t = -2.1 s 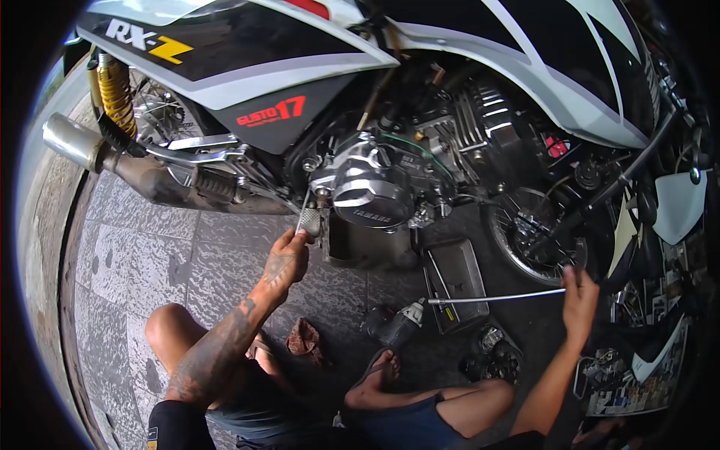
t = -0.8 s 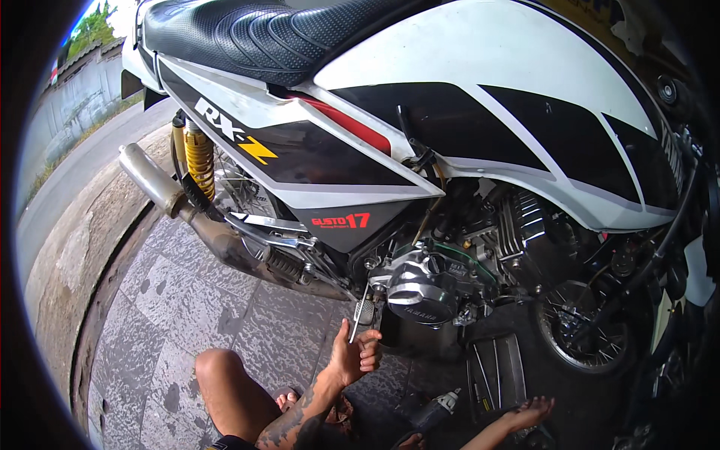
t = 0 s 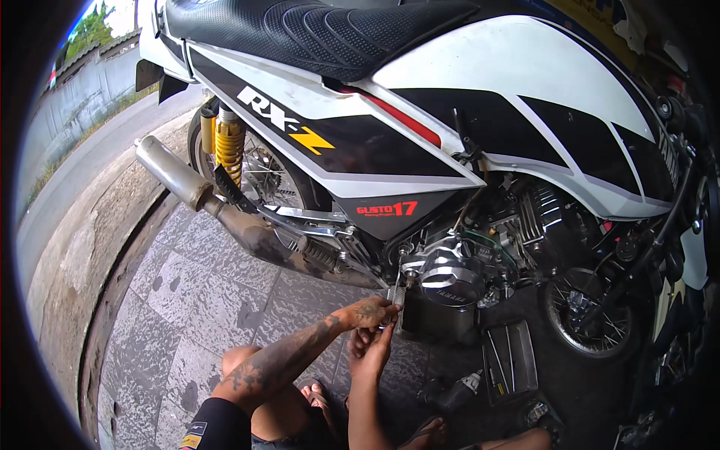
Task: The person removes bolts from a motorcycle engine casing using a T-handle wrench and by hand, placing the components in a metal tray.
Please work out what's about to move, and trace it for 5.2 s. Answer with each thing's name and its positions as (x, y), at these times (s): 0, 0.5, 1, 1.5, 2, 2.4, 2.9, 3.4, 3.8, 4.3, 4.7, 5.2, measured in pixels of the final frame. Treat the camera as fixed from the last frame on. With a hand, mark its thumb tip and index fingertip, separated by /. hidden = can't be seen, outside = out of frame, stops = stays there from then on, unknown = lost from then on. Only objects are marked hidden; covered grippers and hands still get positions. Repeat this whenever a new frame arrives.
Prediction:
left hand: (399, 305)/(391, 318) (401, 310)/(401, 319) (406, 297)/(402, 316) (402, 304)/(400, 312) (403, 300)/(408, 306) (406, 294)/(402, 309) (403, 292)/(402, 306) (404, 293)/(402, 302) stops
right hand: (399, 322)/(371, 328) (378, 325)/(377, 318) (404, 336)/(378, 328) (393, 318)/(403, 299) (406, 323)/(386, 316) (389, 325)/(392, 313) (402, 322)/(398, 308) (398, 333)/(393, 318) (402, 327)/(386, 318) (398, 333)/(397, 322) (402, 324)/(400, 311) (391, 326)/(389, 312)

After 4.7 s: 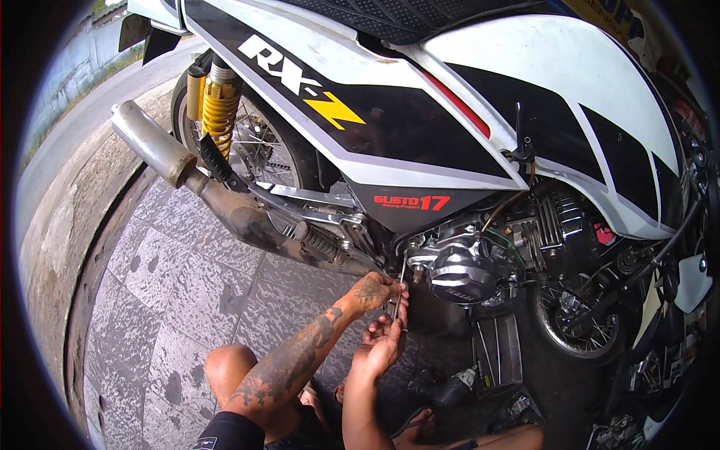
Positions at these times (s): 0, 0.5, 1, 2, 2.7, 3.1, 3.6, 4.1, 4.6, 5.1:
L-shaped hex key: (401, 289) (401, 290) (403, 294) (413, 296) (403, 297) stops

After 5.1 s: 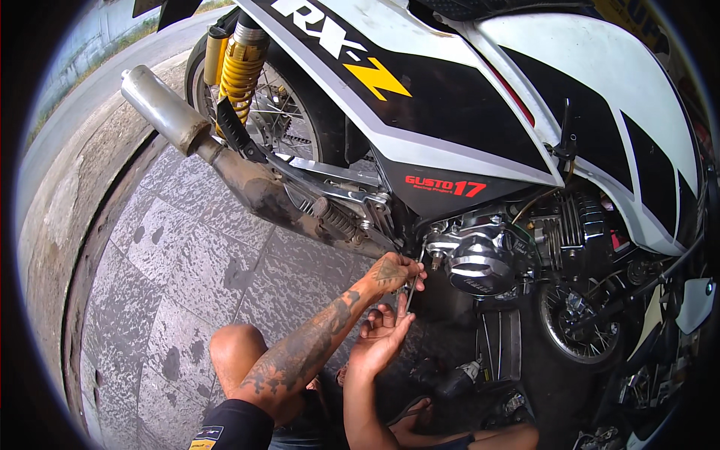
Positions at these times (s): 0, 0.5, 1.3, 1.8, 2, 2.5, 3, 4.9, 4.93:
left hand: (422, 264)/(423, 277) (422, 264)/(422, 275) (425, 263)/(427, 274) (422, 263)/(423, 276) (423, 261)/(426, 272) (418, 262)/(421, 272) (413, 264)/(418, 242) (423, 275)/(421, 284) (423, 275)/(421, 283)
right hand: (406, 315)/(404, 296) (410, 318)/(409, 305) (416, 309)/(422, 295) (405, 313)/(403, 295) (400, 306)/(413, 291) (409, 308)/(412, 292) (410, 308)/(418, 293) (400, 314)/(409, 297) (401, 314)/(410, 297)

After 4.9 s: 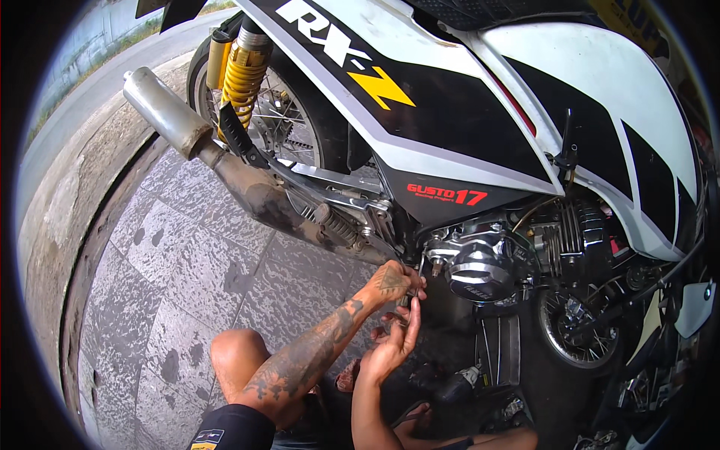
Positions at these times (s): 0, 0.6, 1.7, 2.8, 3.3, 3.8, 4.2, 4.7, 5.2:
left hand: (425, 280)/(422, 288) (426, 277)/(421, 286) (424, 275)/(423, 283) (423, 274)/(425, 283) (425, 276)/(425, 288) (418, 267)/(415, 260) (416, 266)/(420, 250) (420, 276)/(409, 273) (422, 270)/(419, 287)
right hand: (402, 319)/(411, 302) (417, 321)/(415, 303) (408, 325)/(414, 310) (406, 323)/(404, 304) (407, 328)/(411, 312) (413, 309)/(411, 294) (410, 304)/(405, 295) (406, 302)/(406, 294) (425, 301)/(401, 300)

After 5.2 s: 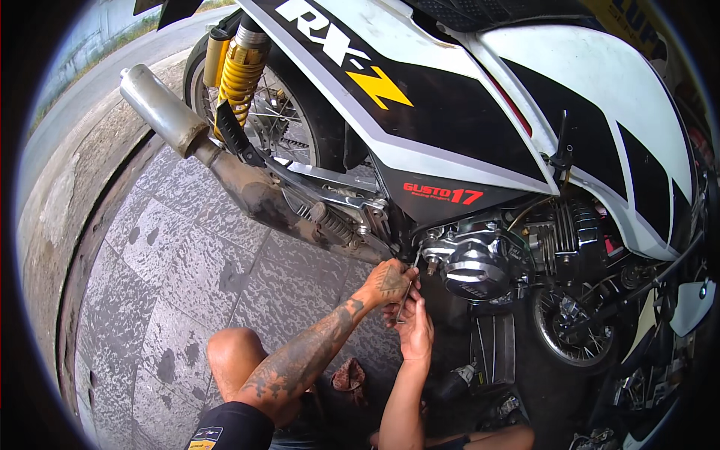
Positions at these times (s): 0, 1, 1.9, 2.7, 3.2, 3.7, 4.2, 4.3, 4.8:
L-shaped hex key: (408, 286) (414, 283) (411, 285) (436, 340) (491, 433) (518, 417) (503, 413) (490, 410) (486, 384)
engine casing bolt: hidden (422, 252) (419, 251) (421, 324) hidden hidden hidden hidden hidden
left hand: (416, 268)/(413, 285) (416, 265)/(410, 266) (415, 262)/(411, 257) (410, 331)/(407, 326) (476, 442)/(491, 431) (390, 388)/(385, 380) (345, 388)/(336, 354) (351, 389)/(342, 359) (345, 373)/(337, 371)
right hand: (419, 299)/(395, 299) (408, 296)/(399, 296) (394, 299)/(393, 301) (420, 351)/(420, 346) (495, 440)/(494, 434) (511, 419)/(506, 423) (501, 416)/(494, 414) (486, 418)/(480, 418) (486, 389)/(487, 387)

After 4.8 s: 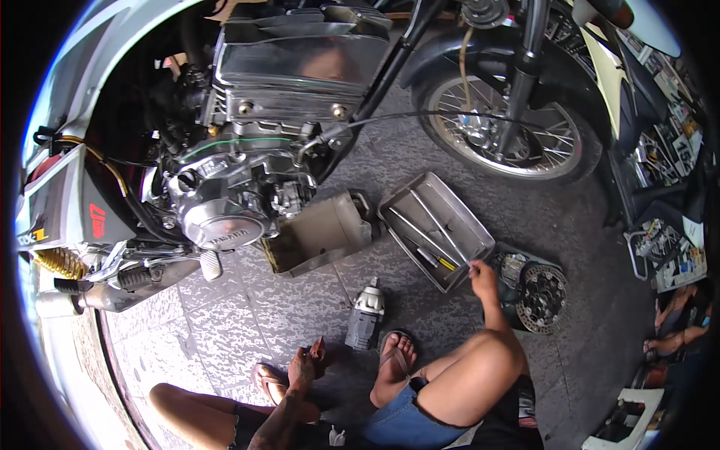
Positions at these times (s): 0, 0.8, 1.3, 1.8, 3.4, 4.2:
L-shaped hex key: (461, 264) (440, 226) stops
reddish-brown rag: (317, 357) (386, 355) (324, 398) (297, 382) (284, 350) (414, 283)
left hand: (307, 354)/(304, 356) (363, 406)/(355, 371) (328, 419)/(302, 367) (311, 377)/(259, 340) (285, 354)/(287, 318) (294, 361)/(316, 350)
right hand: (468, 268)/(468, 264) (364, 380)/(381, 348) (310, 402)/(302, 398) (363, 363)/(344, 353) (302, 390)/(295, 367) (438, 267)/(449, 261)

